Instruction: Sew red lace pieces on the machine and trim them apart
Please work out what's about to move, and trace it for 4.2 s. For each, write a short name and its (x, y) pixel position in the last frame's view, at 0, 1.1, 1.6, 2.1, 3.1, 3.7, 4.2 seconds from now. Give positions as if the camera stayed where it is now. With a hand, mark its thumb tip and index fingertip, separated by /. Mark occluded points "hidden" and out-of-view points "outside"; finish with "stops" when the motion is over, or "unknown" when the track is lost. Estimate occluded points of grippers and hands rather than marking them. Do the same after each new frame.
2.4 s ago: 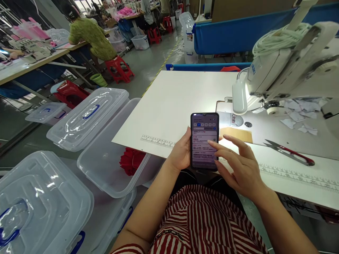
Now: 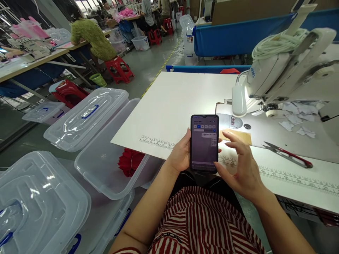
right hand: (216, 161)/(223, 144) (227, 183)/(222, 185) (224, 185)/(220, 188) (224, 186)/(219, 188) (201, 170)/(200, 165) (206, 165)/(207, 156) (222, 160)/(224, 150)

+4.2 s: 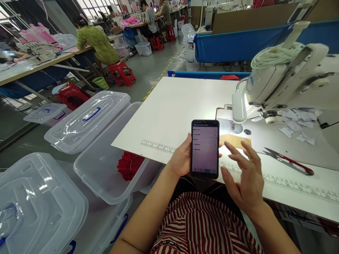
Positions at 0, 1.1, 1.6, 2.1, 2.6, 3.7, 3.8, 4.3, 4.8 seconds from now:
right hand: (223, 166)/(225, 156) (213, 172)/(211, 168) (222, 169)/(223, 163) (222, 168)/(223, 162) (218, 170)/(219, 163) (203, 165)/(202, 156) (202, 165)/(201, 156) (210, 163)/(214, 150) (215, 161)/(222, 143)

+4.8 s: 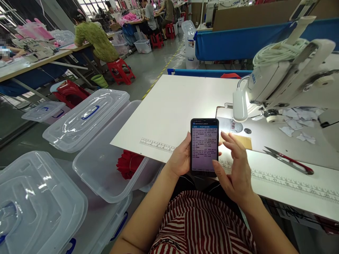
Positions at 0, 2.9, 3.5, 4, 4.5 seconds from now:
black smartphone: (204, 147) hidden hidden hidden (144, 133)
light blue QR code tag: hidden (139, 140) (140, 136) (126, 126) (130, 160)
bundle of red lace pieces: (129, 164) (139, 160) (136, 160) (124, 161) (129, 171)
left hand: (189, 131)/(216, 133) (140, 141)/(139, 141) (138, 138)/(137, 139) (120, 128)/(120, 128) (122, 150)/(123, 152)

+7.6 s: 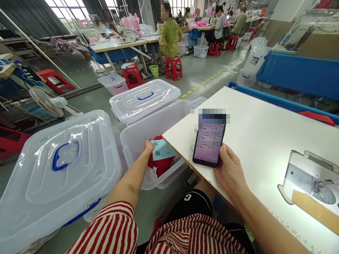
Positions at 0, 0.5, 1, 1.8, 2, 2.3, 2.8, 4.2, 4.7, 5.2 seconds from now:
black smartphone: (210, 140) (207, 142) (161, 172) (151, 178) (151, 178) (150, 180) (154, 184) (154, 168) (154, 170) (157, 169)
bundle of red lace pieces: (160, 159) (157, 157) (153, 155) stops
right hand: (221, 144)/(214, 142) (219, 146)/(212, 144) (172, 170)/(167, 168) (157, 204)/(155, 178) (158, 202)/(154, 180) (165, 195)/(160, 178) (155, 193)/(152, 188) (196, 172)/(198, 157) stops

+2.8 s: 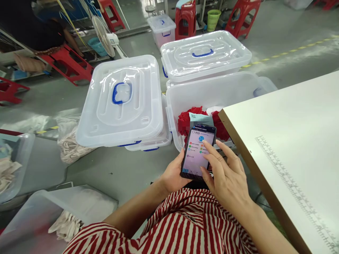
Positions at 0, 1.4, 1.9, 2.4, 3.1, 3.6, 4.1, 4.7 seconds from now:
black smartphone: (198, 152) (207, 138) (205, 140) (208, 141) (198, 140) (205, 142) (225, 157) (231, 165)
left hand: (185, 146)/(203, 148) (194, 134)/(214, 130) (194, 133)/(213, 132) (198, 133)/(216, 135) (187, 134)/(211, 136) (194, 136)/(217, 137) (214, 149)/(237, 153) (218, 156)/(242, 163)
right hand: (203, 162)/(203, 157) (262, 166)/(269, 151) (259, 167)/(267, 150) (258, 166)/(268, 150) (222, 160)/(216, 152) (232, 167)/(230, 152) (247, 176)/(253, 167) (244, 186)/(250, 179)

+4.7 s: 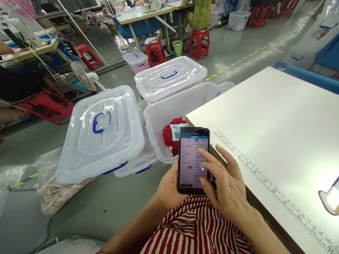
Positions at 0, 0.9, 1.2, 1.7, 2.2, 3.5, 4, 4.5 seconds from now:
black smartphone: (194, 161) (211, 155) (240, 149) (273, 145) (274, 147) (273, 148) (275, 148) (269, 145)
left hand: (184, 156)/(201, 156) (201, 147)/(224, 153) (229, 140)/(254, 149) (259, 133)/(288, 142) (254, 135)/(289, 143) (257, 135)/(286, 143) (258, 135)/(292, 145) (253, 133)/(283, 143)
right hand: (204, 175)/(203, 167) (239, 182)/(237, 173) (283, 185)/(283, 179) (324, 184)/(336, 178) (308, 178)/(310, 170) (310, 175)/(316, 167) (316, 173)/(327, 164) (300, 184)/(300, 179)

